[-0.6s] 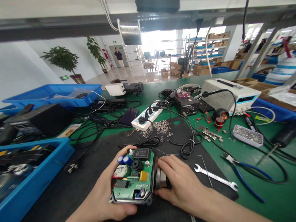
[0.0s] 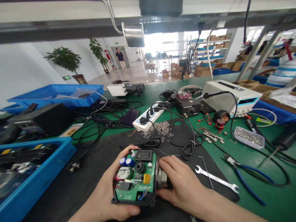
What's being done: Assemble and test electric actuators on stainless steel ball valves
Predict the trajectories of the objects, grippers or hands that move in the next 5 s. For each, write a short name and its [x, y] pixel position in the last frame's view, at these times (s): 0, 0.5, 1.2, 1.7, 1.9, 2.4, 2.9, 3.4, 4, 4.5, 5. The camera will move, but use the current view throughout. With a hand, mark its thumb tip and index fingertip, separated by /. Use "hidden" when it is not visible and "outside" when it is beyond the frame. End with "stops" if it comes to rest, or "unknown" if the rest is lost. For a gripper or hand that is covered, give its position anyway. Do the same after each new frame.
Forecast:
electric actuator and steel ball valve assembly: [138, 178] [138, 177] [141, 174] [144, 181] [143, 191] [131, 212] [127, 219] [125, 219] outside [124, 220] [132, 213]
left hand: [136, 209]/[133, 149] [136, 209]/[133, 149] [140, 205]/[136, 147] [139, 198]/[147, 152] outside/[145, 155] outside/[144, 165] outside/[142, 167] outside/[142, 171] outside/[141, 173] outside/[143, 170] outside/[142, 171]
right hand: [161, 192]/[156, 166] [162, 191]/[155, 166] [162, 187]/[158, 165] outside/[157, 181] [170, 186]/[170, 174] [142, 198]/[139, 190] [143, 205]/[129, 204] [136, 207]/[127, 210] [133, 213]/[119, 220] outside/[132, 216] unknown

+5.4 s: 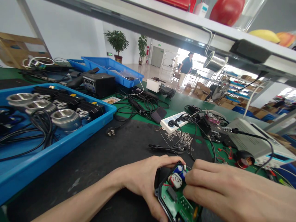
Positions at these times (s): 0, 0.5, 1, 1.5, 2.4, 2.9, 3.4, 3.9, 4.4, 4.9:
electric actuator and steel ball valve assembly: [179, 197] [180, 198] [180, 197] [179, 198] [180, 198] [179, 196] [179, 196] [179, 197] [186, 188] [180, 171]
left hand: outside/[187, 169] outside/[187, 167] outside/[190, 169] outside/[188, 170] outside/[189, 166] outside/[189, 171] outside/[188, 162] outside/[189, 164] [184, 216]/[188, 164] [174, 189]/[174, 144]
right hand: [200, 200]/[181, 208] [207, 192]/[200, 203] [203, 198]/[197, 198] [193, 203]/[182, 201] [200, 201]/[184, 199] [196, 197]/[194, 198] [195, 199]/[185, 202] [199, 200]/[185, 200] outside/[202, 164] [180, 193]/[189, 157]

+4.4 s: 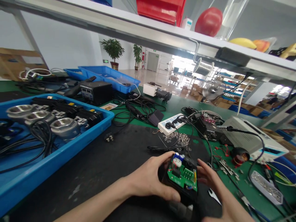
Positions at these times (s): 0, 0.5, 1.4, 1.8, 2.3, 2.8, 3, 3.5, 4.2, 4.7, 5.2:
electric actuator and steel ball valve assembly: [181, 184] [177, 170] [177, 178] [178, 174] [181, 176] [178, 179] [179, 180] [181, 186] [183, 184] stops
left hand: [180, 209]/[183, 162] [172, 187]/[170, 145] [189, 189]/[184, 156] [186, 174]/[182, 154] [191, 174]/[185, 155] [184, 170]/[181, 155] [186, 164]/[183, 156] [190, 166]/[174, 166] [166, 169]/[186, 163] [167, 171]/[180, 162] [160, 166]/[168, 159]
right hand: [198, 217]/[197, 162] [178, 191]/[186, 156] [174, 213]/[177, 174] [173, 207]/[176, 179] [174, 206]/[178, 177] [172, 214]/[179, 188] outside/[181, 188] outside/[179, 193] outside/[186, 194] [198, 172]/[194, 168] [179, 150]/[181, 149]

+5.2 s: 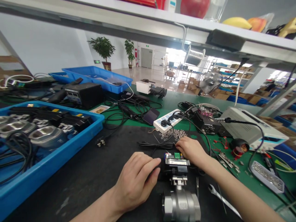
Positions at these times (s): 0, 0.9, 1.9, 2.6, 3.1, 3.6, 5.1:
small metal screw: hidden hidden [192, 141] [176, 188] hidden hidden hidden
left hand: [154, 170]/[161, 162] [153, 168]/[161, 162] [153, 173]/[161, 168] [169, 193]/[176, 193] [169, 190]/[175, 191] [175, 187]/[179, 187] [162, 182]/[172, 176]
right hand: [177, 148]/[179, 147] [178, 150]/[180, 146] [191, 144]/[191, 145] [178, 188]/[176, 191] [190, 183]/[188, 187] [189, 185]/[185, 185] [191, 147]/[191, 144]

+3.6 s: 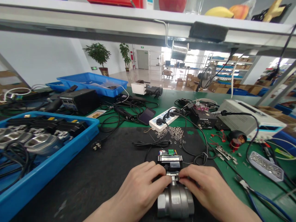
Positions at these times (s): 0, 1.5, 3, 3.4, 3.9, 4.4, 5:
left hand: [166, 183]/[171, 183] [154, 179]/[162, 173] [160, 217]/[166, 211] [157, 195]/[163, 196] [163, 186]/[165, 187] [163, 189]/[169, 187] [169, 190]/[165, 192]
right hand: [182, 181]/[178, 181] [186, 143]/[186, 141] outside/[174, 217] [180, 192]/[179, 191] [178, 182]/[181, 184] [178, 180]/[181, 182] [178, 181]/[180, 186]

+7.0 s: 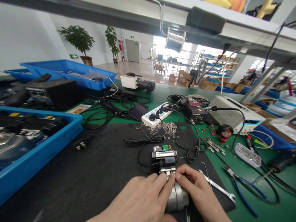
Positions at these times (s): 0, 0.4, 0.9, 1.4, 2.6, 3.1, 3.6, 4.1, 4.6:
electric actuator and steel ball valve assembly: [168, 176] [168, 176] [168, 176] [168, 176] [167, 179] [168, 173] [177, 170] [168, 183] [164, 184]
left hand: outside/[177, 183] outside/[179, 180] [174, 199]/[173, 161] [145, 166]/[145, 153] [129, 200]/[132, 193] [120, 210]/[128, 209] [152, 192]/[157, 196] [132, 190]/[137, 195] [147, 196]/[156, 197]
right hand: [175, 174]/[175, 181] [176, 173]/[176, 181] [173, 172]/[175, 181] [176, 171]/[175, 181] [162, 214]/[166, 183] [169, 193]/[169, 176] [175, 190]/[177, 172] [164, 211]/[164, 192] [163, 214]/[165, 194]

